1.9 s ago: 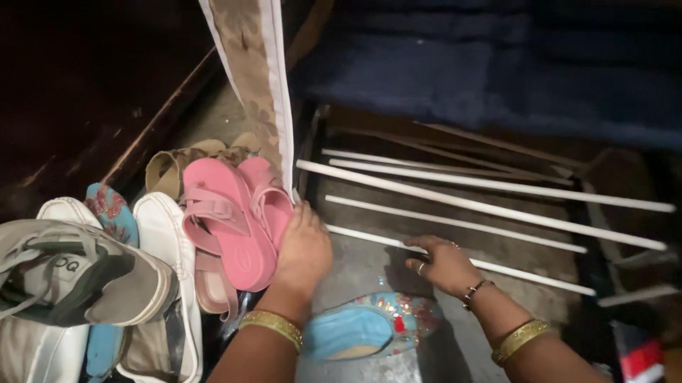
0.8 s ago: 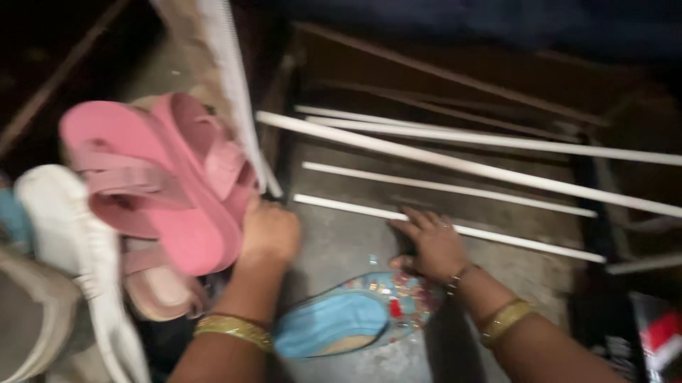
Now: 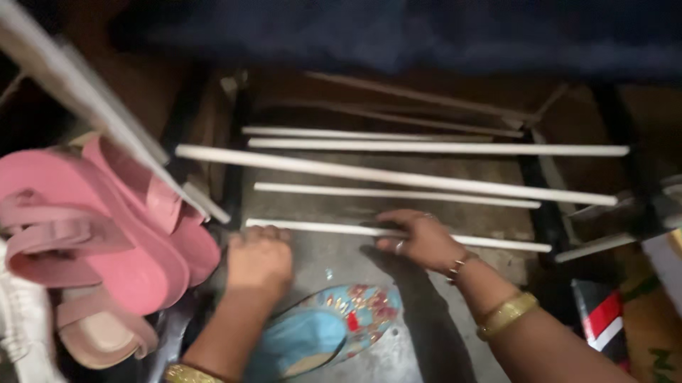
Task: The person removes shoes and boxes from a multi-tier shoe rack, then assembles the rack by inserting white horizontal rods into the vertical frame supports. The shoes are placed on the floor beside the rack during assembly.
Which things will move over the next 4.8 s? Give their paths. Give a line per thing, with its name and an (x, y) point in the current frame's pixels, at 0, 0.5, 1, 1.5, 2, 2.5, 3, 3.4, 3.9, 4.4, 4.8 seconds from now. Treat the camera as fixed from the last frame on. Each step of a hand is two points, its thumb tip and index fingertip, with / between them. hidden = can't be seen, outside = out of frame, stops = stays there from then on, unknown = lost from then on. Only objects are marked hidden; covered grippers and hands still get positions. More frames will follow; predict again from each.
white rod: (368, 135) (367, 121) (368, 139) (380, 140) stops
left hand: (281, 251)/(281, 235) (398, 151)/(390, 122) (391, 151)/(386, 143) (396, 176)/(390, 159) (388, 224)/(363, 195) (391, 224)/(368, 200) (277, 274)/(280, 252) (167, 308)/(166, 283) (242, 311)/(224, 301) (319, 253)/(291, 223) (261, 166)/(214, 145)
right hand: (380, 246)/(378, 213) (499, 203)/(515, 192) (505, 195)/(521, 177) (491, 196)/(526, 170) (511, 197)/(534, 182) (503, 201)/(534, 184) (438, 251)/(446, 221) (444, 299)/(444, 253) (436, 297)/(434, 249) (443, 264)/(445, 238) (390, 166)/(395, 150)

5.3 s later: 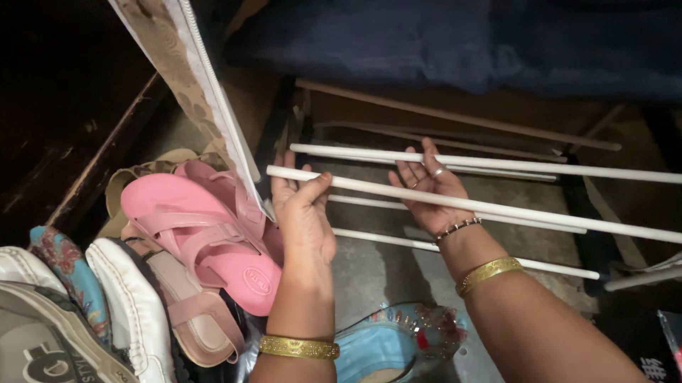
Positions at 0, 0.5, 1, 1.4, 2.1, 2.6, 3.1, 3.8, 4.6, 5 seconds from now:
white rod: (490, 163) (480, 154) (476, 147) (501, 167) (480, 154) (493, 177) (492, 165) (465, 152) stops
white rod: (480, 206) (467, 203) (465, 203) (482, 207) (467, 208) (468, 209) (467, 206) (445, 211) stops
beige patterned zippered rack cover: (192, 80) (192, 80) (192, 80) (192, 80) (192, 80) (192, 80) (192, 80) (192, 80) (179, 76) (118, 65)
left hand: (325, 179)/(287, 149) (315, 174)/(287, 153) (313, 175)/(285, 146) (310, 170)/(311, 133) (344, 176)/(310, 149) (328, 175)/(314, 129) (325, 162)/(299, 137) (321, 169)/(277, 126) (273, 160)/(228, 156) (160, 138)/(166, 129)
right hand: (429, 153)/(426, 145) (459, 139)/(444, 145) (441, 143)/(427, 133) (435, 169)/(423, 158) (419, 176)/(429, 144) (392, 259)/(381, 243) (394, 181)/(383, 144) (376, 141)/(386, 139) (379, 144)/(385, 140) (383, 142)/(389, 137)

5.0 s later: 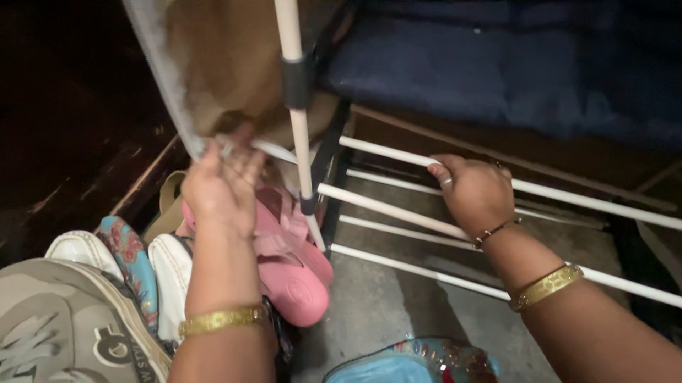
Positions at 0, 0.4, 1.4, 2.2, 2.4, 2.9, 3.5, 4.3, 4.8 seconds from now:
white rod: (514, 184) (514, 183) (511, 185) (508, 186) (507, 186) (512, 188) (524, 189) (515, 177) (572, 195)
beige patterned zippered rack cover: (213, 80) (282, 114) (319, 134) stops
left hand: (221, 144)/(226, 135) (333, 133)/(326, 113) (328, 141)/(317, 135) (327, 146)/(317, 135) (324, 153)/(318, 141) (328, 156)/(329, 147) (322, 151)/(322, 140) (328, 148)/(330, 131) (303, 177)/(283, 156)
right hand: (432, 166)/(437, 161) (432, 165)/(440, 163) (431, 167)/(432, 160) (428, 167)/(430, 161) (425, 167)/(428, 161) (424, 168)/(427, 160) (459, 187)/(478, 171) (461, 172)/(469, 160) (491, 205)/(497, 180)

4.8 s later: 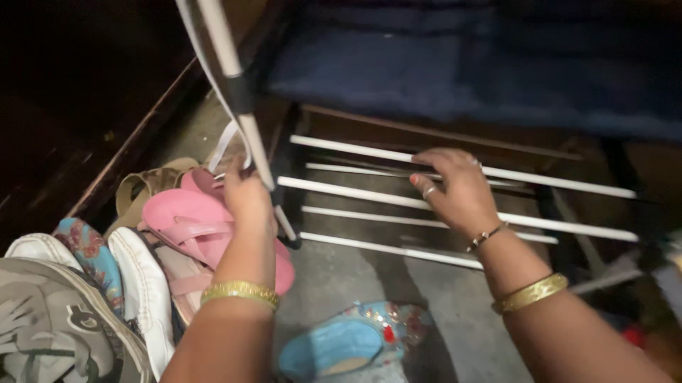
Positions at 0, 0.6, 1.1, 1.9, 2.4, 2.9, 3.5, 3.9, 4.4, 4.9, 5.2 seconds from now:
white rod: (458, 210) (458, 210) (400, 197) (401, 193) (404, 195) (405, 193) (403, 194) (438, 204) stops
left hand: (259, 167)/(241, 149) (492, 230)/(505, 208) (608, 233)/(616, 225) (618, 227)/(623, 221) (613, 233)/(619, 224) (612, 229)/(614, 221) (613, 232)/(609, 230) (532, 240)/(553, 222) (334, 214)/(325, 202) (299, 199)/(295, 190) (264, 204)/(262, 194)
right hand: (413, 179)/(418, 159) (603, 255)/(650, 251) (643, 240)/(658, 226) (648, 244)/(665, 227) (647, 239)/(661, 228) (639, 241)/(657, 227) (640, 244)/(659, 229) (579, 253)/(617, 244) (477, 248)/(482, 229) (336, 184)/(335, 162) (341, 165)/(338, 149)

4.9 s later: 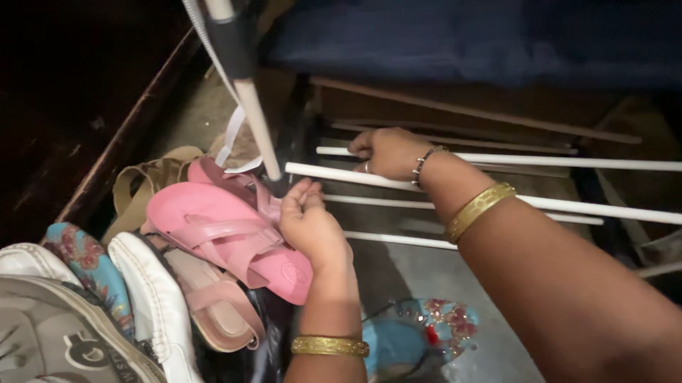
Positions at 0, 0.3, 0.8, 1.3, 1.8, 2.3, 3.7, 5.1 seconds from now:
white rod: (501, 160) (501, 160) (485, 157) (476, 137) stops
left hand: (313, 192)/(309, 182) (278, 199)/(275, 189) (250, 162)/(267, 153) (254, 158)/(274, 147) (257, 156)/(284, 148) (262, 154)/(290, 148) (273, 161)/(296, 149) (274, 164)/(292, 145)
right hand: (357, 173)/(353, 149) (361, 152)/(356, 134) (371, 167)/(368, 134) (367, 129)/(376, 124) (367, 131)/(367, 119) (370, 132)/(377, 122) (370, 135)/(379, 128) (365, 133)/(370, 128)

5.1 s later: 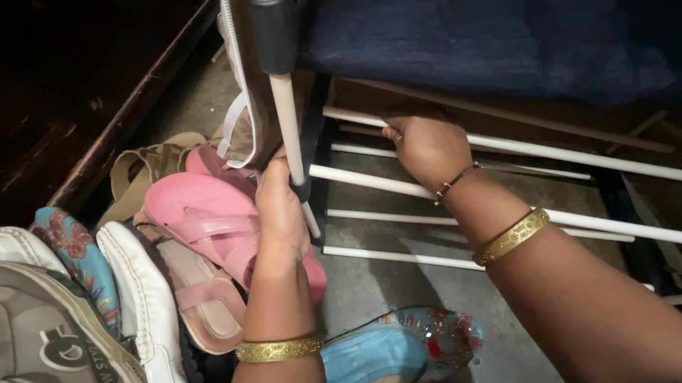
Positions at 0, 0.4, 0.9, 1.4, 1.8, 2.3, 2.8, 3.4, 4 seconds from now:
white rod: (505, 145) (503, 146) (504, 145) (496, 144) (504, 145) (547, 160) stops
left hand: (283, 158)/(303, 137) (283, 159)/(305, 136) (283, 157)/(305, 136) (283, 149)/(304, 131) (280, 154)/(302, 131) (353, 186)/(295, 173) (649, 276)/(644, 210) (633, 303)/(613, 240) outside
right hand: (382, 129)/(386, 124) (383, 131)/(387, 124) (381, 132)/(389, 127) (373, 127)/(380, 120) (370, 130)/(381, 120) (450, 208)/(462, 150) outside outside outside

